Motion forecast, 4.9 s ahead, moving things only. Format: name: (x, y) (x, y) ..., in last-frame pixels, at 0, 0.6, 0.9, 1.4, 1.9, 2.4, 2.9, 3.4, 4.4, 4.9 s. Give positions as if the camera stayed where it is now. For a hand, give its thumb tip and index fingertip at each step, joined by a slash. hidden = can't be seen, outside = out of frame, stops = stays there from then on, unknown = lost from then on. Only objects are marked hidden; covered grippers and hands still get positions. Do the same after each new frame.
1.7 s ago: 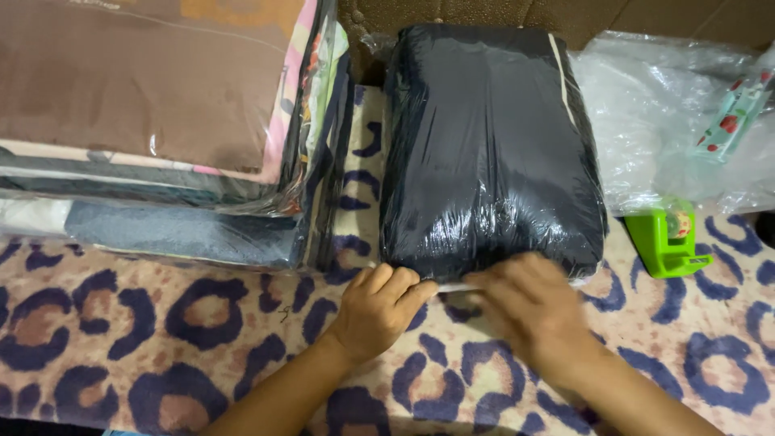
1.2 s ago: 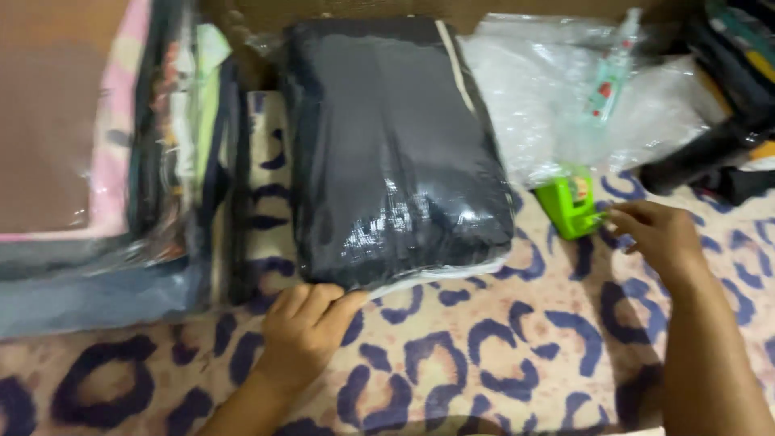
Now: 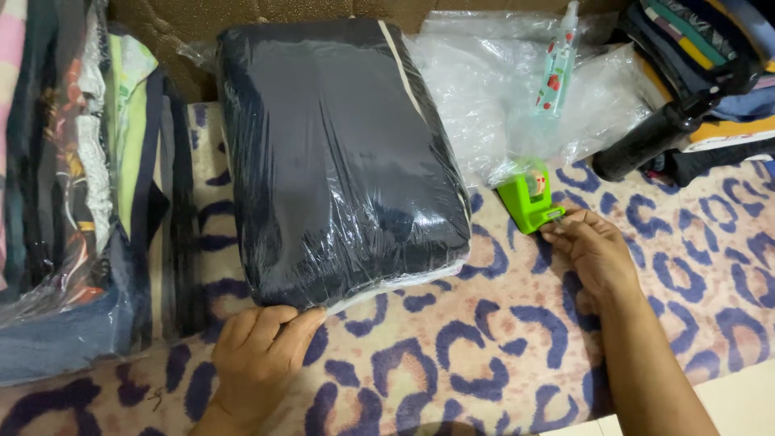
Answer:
right hand: (567, 223)/(567, 225) (571, 215)/(571, 220) (571, 217)/(571, 221) (575, 225)/(567, 233) (578, 222)/(568, 225) (583, 218)/(570, 219) (567, 225)/(568, 230) (481, 312)/(465, 321) (391, 346)/(358, 330) (385, 339)/(353, 324)

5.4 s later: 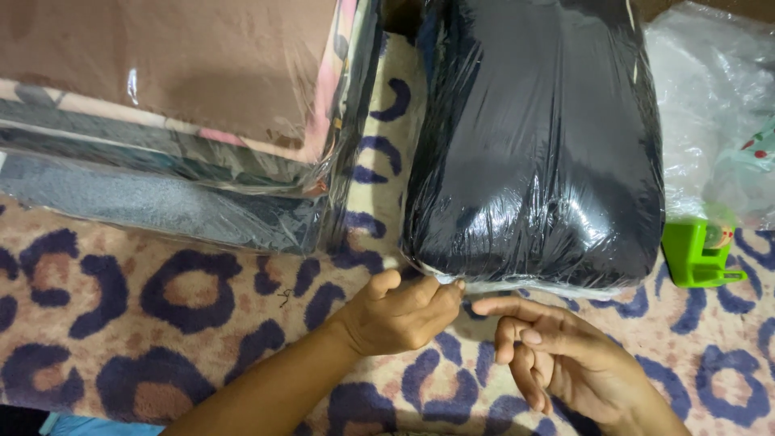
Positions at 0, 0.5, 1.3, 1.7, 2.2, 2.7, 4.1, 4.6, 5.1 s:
left hand: (454, 287)/(456, 292) (453, 287)/(454, 292) (453, 288)/(461, 289) (449, 289)/(458, 283) (455, 289)/(457, 291) (457, 288)/(453, 294) (465, 281)/(459, 276) (467, 266)/(471, 268) (477, 277)/(503, 216)
right hand: (525, 331)/(478, 307) (525, 323)/(477, 301) (520, 321)/(475, 302) (507, 326)/(473, 304) (477, 304)/(474, 297) (484, 299)/(477, 279) (492, 287)/(489, 283) (564, 284)/(601, 244) (570, 282)/(604, 214)

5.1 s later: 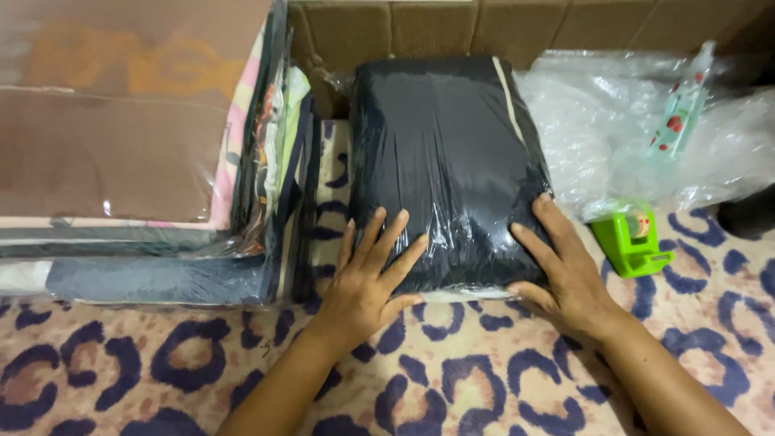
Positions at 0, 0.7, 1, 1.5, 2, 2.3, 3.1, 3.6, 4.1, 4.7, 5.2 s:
plastic-wrapped bundle of folded clothes, dark on one side and striped on the other: (448, 176) (442, 208) (450, 255) (460, 289) (502, 217) (454, 254) (447, 251) (436, 187) (446, 193) stops
left hand: (423, 296)/(426, 240) (355, 241)/(343, 195) (338, 286)/(334, 280) (353, 308)/(373, 281) (378, 204)/(364, 214) (366, 180)/(363, 207) (369, 311)/(336, 258) (366, 229)/(340, 195) (345, 311)/(327, 251) (457, 298)/(466, 265) (411, 307)/(342, 244)
right hand: (507, 287)/(513, 224) (523, 232)/(538, 179) (557, 280)/(561, 244) (543, 251)/(530, 232) (615, 201)/(593, 198) (535, 181)/(522, 177) (555, 315)/(542, 318) (528, 244)/(506, 249) (563, 308)/(560, 286) (482, 300)/(451, 277) (508, 306)/(543, 240)

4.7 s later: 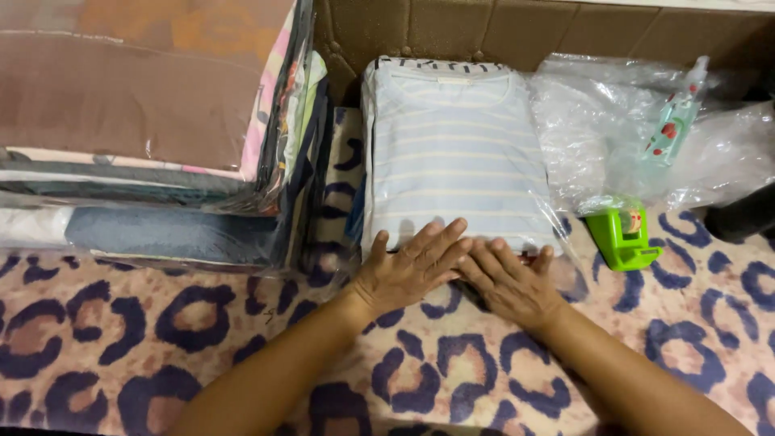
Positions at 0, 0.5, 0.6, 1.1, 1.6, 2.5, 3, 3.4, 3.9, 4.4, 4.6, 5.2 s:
left hand: (461, 269)/(472, 235) (416, 276)/(357, 207) (362, 281)/(335, 234) (509, 273)/(575, 217) (543, 252)/(578, 270) (496, 259)/(555, 219) (489, 271)/(550, 223) (485, 276)/(551, 224) (486, 273)/(557, 224) (504, 270)/(504, 272) (501, 263)/(505, 261) (503, 288)/(499, 293)
right hand: (484, 276)/(456, 250) (508, 283)/(546, 218) (545, 296)/(546, 270) (563, 283)/(580, 289) (526, 303)/(533, 293) (664, 255)/(667, 244) (648, 249)/(644, 250) (663, 247)/(648, 248) (656, 275)/(653, 275) (659, 271)/(661, 274) (651, 275)/(659, 284) (537, 313)/(533, 316)

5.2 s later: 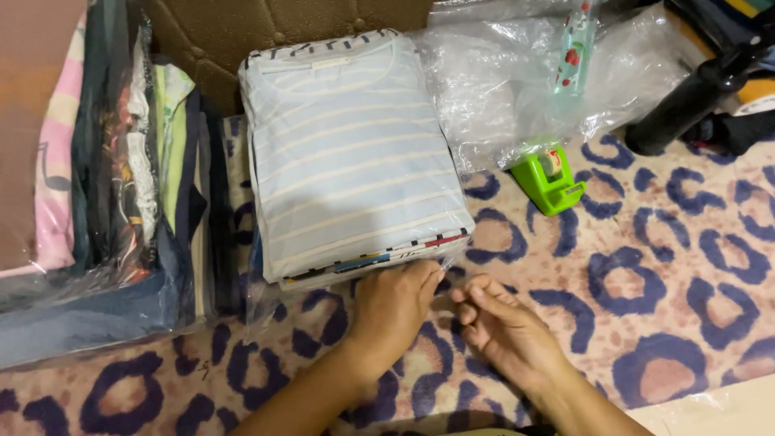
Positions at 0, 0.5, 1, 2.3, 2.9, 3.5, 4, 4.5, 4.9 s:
left hand: (436, 273)/(434, 278) (431, 274)/(435, 275) (428, 277)/(434, 277) (398, 248)/(440, 216) (275, 326)/(276, 320) (298, 322)/(287, 327) (289, 331)/(292, 322) (268, 284)/(262, 289) (316, 280)/(318, 268)
right hand: (477, 288)/(473, 292) (455, 288)/(450, 288) (450, 277)/(432, 287) (419, 302)/(411, 293) (348, 323)/(322, 289) (314, 334)/(309, 312) (318, 315)/(322, 316) (343, 289)/(349, 291) (339, 295)/(342, 282)

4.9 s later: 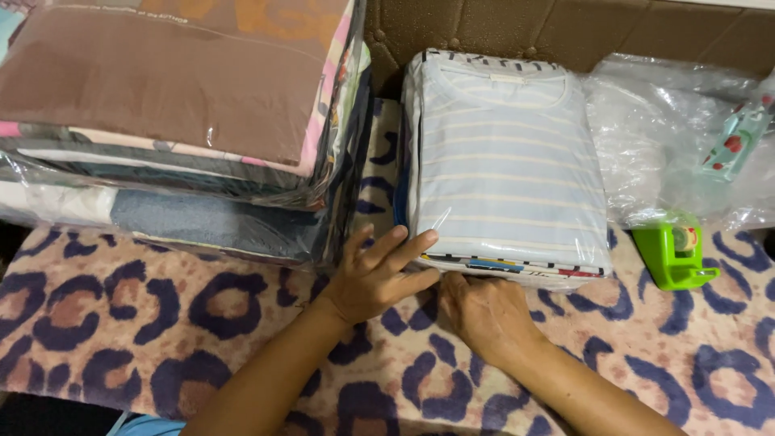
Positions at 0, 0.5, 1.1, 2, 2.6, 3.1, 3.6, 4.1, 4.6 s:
left hand: (434, 268)/(442, 259) (437, 268)/(434, 265) (429, 271)/(424, 268) (425, 267)/(419, 269) (432, 268)/(426, 261) (432, 269)/(435, 257) (433, 264)/(440, 256) (430, 265)/(439, 257) (436, 266)/(431, 258)
right hand: (448, 289)/(452, 279) (524, 309)/(522, 295) (704, 269)/(699, 270) (719, 303)/(711, 284) (726, 302)/(728, 303) (464, 322)/(462, 310) (439, 292)/(446, 298) (435, 275)/(449, 289) (444, 267)/(465, 291)

